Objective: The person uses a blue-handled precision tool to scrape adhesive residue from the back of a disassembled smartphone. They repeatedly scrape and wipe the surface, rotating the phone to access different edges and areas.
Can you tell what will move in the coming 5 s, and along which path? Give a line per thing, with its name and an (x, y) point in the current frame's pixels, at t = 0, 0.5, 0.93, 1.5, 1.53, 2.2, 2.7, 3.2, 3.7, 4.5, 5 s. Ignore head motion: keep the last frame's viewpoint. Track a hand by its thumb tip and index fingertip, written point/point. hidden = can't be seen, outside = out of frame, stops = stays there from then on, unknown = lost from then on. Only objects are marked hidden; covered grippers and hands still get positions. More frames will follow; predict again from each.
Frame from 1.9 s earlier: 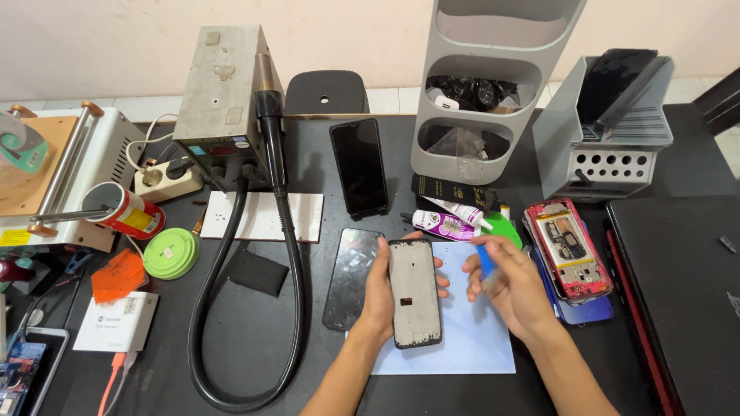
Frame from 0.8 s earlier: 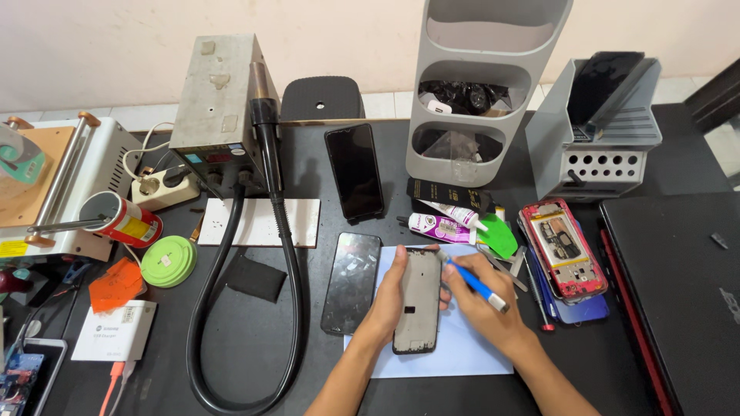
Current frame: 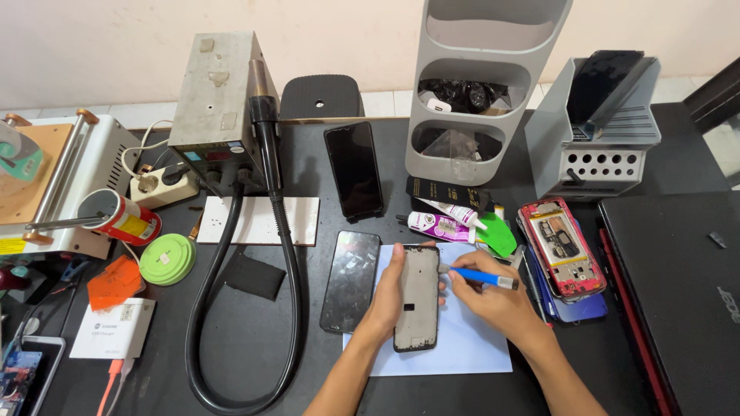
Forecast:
disassembled phone frame with gray metal plate: (417, 298) (418, 297) (414, 294) (411, 288) (411, 288) (408, 287) (418, 295) (406, 287) (396, 281) (380, 276) (382, 276)
blue-handled precision scraper: (478, 276) (473, 274) (463, 287) (471, 295) (467, 287) (473, 295) (457, 301) (450, 308) (455, 303) (453, 306) (465, 289)
left hand: (395, 246)/(435, 246) (394, 244)/(432, 243) (381, 242)/(422, 238) (367, 245)/(409, 232) (367, 245)/(409, 232) (357, 248)/(399, 228) (383, 242)/(427, 233) (360, 246)/(400, 226) (344, 246)/(383, 220) (323, 260)/(351, 224) (325, 257)/(356, 224)
right hand: (455, 278)/(459, 268) (454, 274)/(457, 262) (443, 300)/(444, 294) (452, 303)/(443, 296) (451, 300)/(445, 293) (451, 309)/(457, 311) (429, 313)/(428, 304) (424, 320)/(421, 311) (428, 314)/(427, 310) (426, 317)/(430, 313) (442, 295)/(447, 293)

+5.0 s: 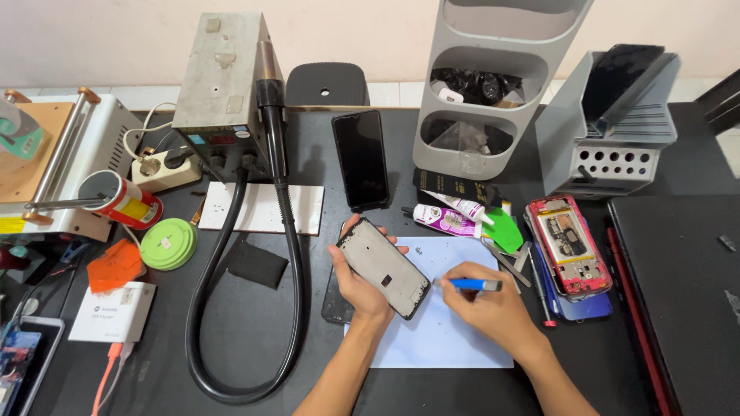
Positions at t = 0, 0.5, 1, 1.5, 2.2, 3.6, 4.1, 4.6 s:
disassembled phone frame with gray metal plate: (384, 268) (390, 269) (427, 307) stops
blue-handled precision scraper: (467, 284) (471, 278) (469, 282) (479, 277) (468, 292) (478, 280) (478, 282) (486, 278)
left hand: (327, 247)/(359, 215) (334, 241)/(370, 213) (400, 239)/(462, 259) (408, 239)/(465, 281) (404, 240)/(459, 267) (414, 240)/(464, 280) (423, 245)/(464, 283) (415, 244)/(461, 261)
right hand: (444, 289)/(449, 288) (447, 287)/(451, 285) (446, 287)/(443, 276) (452, 274)/(455, 264) (437, 298)/(439, 295) (453, 273)/(457, 267) (452, 273)/(458, 266) (461, 275)/(470, 270)

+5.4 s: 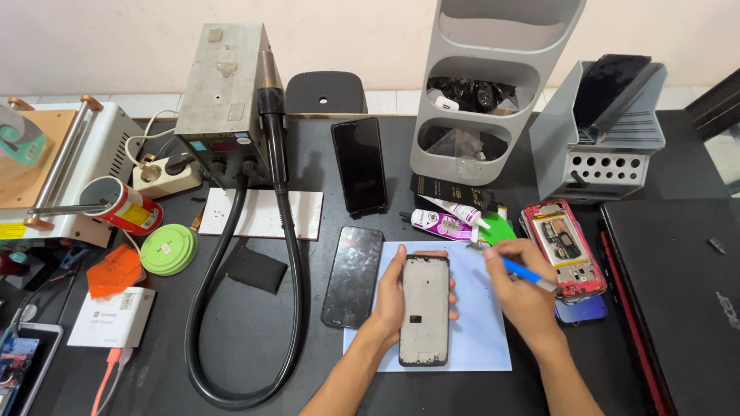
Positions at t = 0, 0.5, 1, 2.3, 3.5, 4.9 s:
disassembled phone frame with gray metal plate: (424, 311) (421, 294) (418, 296) (409, 288) (391, 277) (416, 299)
blue-handled precision scraper: (516, 268) (467, 287) (459, 316) (463, 311) (468, 295) (458, 300)
left hand: (399, 245)/(447, 256) (381, 240)/(425, 233) (379, 241)/(427, 236) (363, 241)/(408, 227) (335, 243)/(377, 220) (373, 256)/(414, 240)
right hand: (488, 253)/(497, 254) (446, 283)/(443, 268) (431, 323)/(430, 313) (427, 316)/(430, 318) (445, 289)/(447, 298) (422, 296)/(424, 296)

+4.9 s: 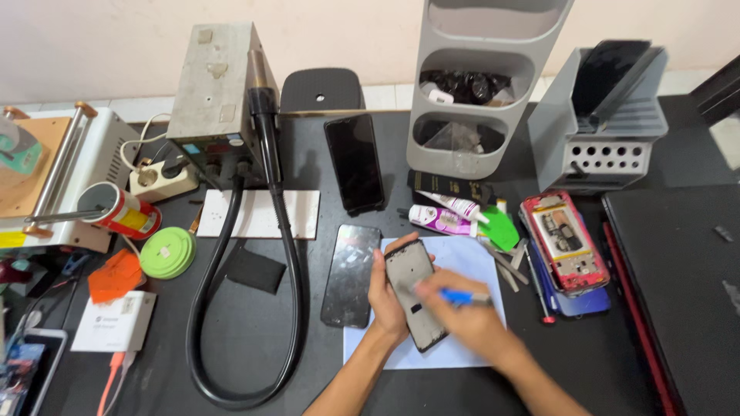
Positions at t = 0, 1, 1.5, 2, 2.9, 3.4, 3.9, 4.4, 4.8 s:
disassembled phone frame with gray metal plate: (417, 295) (413, 285) (420, 280) (425, 272) (431, 271) (431, 270) (433, 278) stops
blue-handled precision scraper: (456, 297) (512, 267) stops
left hand: (373, 253)/(414, 236) (409, 249)/(407, 227) (388, 236)/(408, 224) (402, 245)/(395, 226) (409, 248)/(407, 230) (406, 246)/(406, 229) (417, 253)/(417, 235) stops
right hand: (423, 292)/(426, 292) (495, 265)/(510, 265) (442, 276)/(441, 267) (455, 262)/(458, 258) (461, 257)/(466, 256) (475, 246)/(479, 249) (453, 261)/(458, 258) (461, 255)/(467, 255) (479, 245)/(479, 254)

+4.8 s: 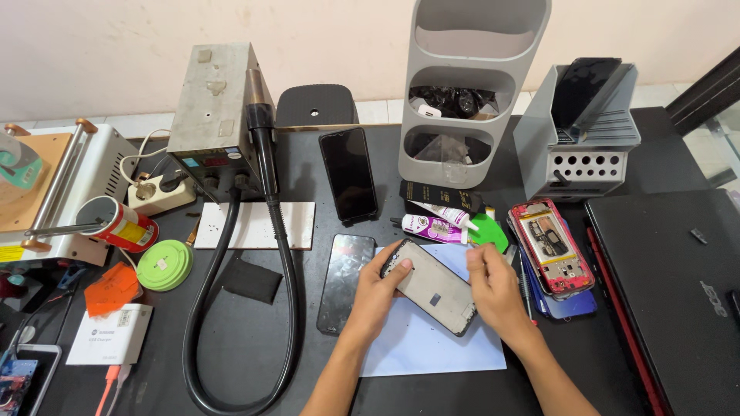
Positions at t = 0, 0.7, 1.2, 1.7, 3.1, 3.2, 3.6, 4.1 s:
disassembled phone frame with gray metal plate: (430, 287) (435, 300) (435, 304) (434, 303) (429, 305) (427, 305) (417, 297) (419, 306)
blue-handled precision scraper: (497, 267) (497, 267) (497, 267) (497, 267) (497, 267) (497, 267) (495, 257) (492, 246)
left hand: (408, 261)/(410, 245) (420, 271)/(422, 255) (417, 271)/(419, 255) (419, 271)/(420, 256) (410, 272)/(419, 251) (409, 271)/(420, 252) (388, 263)/(402, 240) (389, 260)/(409, 247)
right hand: (471, 253)/(471, 263) (438, 272)/(446, 272) (443, 274)/(443, 276) (442, 274)/(444, 274) (436, 277)/(441, 274) (436, 276)/(442, 273) (493, 246)/(496, 249) (492, 256)/(511, 233)

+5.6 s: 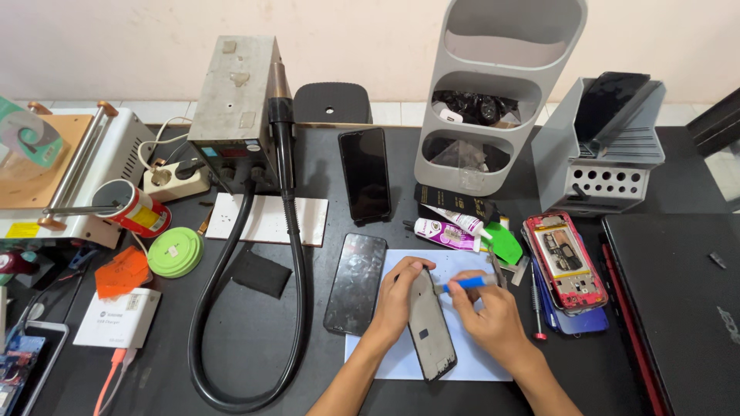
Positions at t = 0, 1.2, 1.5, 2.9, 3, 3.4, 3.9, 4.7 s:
blue-handled precision scraper: (466, 283) (488, 278) (476, 281) (472, 283) (474, 284) (470, 282) (472, 277) (471, 275)
right hand: (454, 288)/(459, 281) (473, 280)/(472, 265) (463, 285)/(459, 272) (460, 283)/(459, 279) (459, 285)/(457, 285) (456, 284)/(452, 282) (457, 280)/(453, 284) (455, 278)/(451, 278)

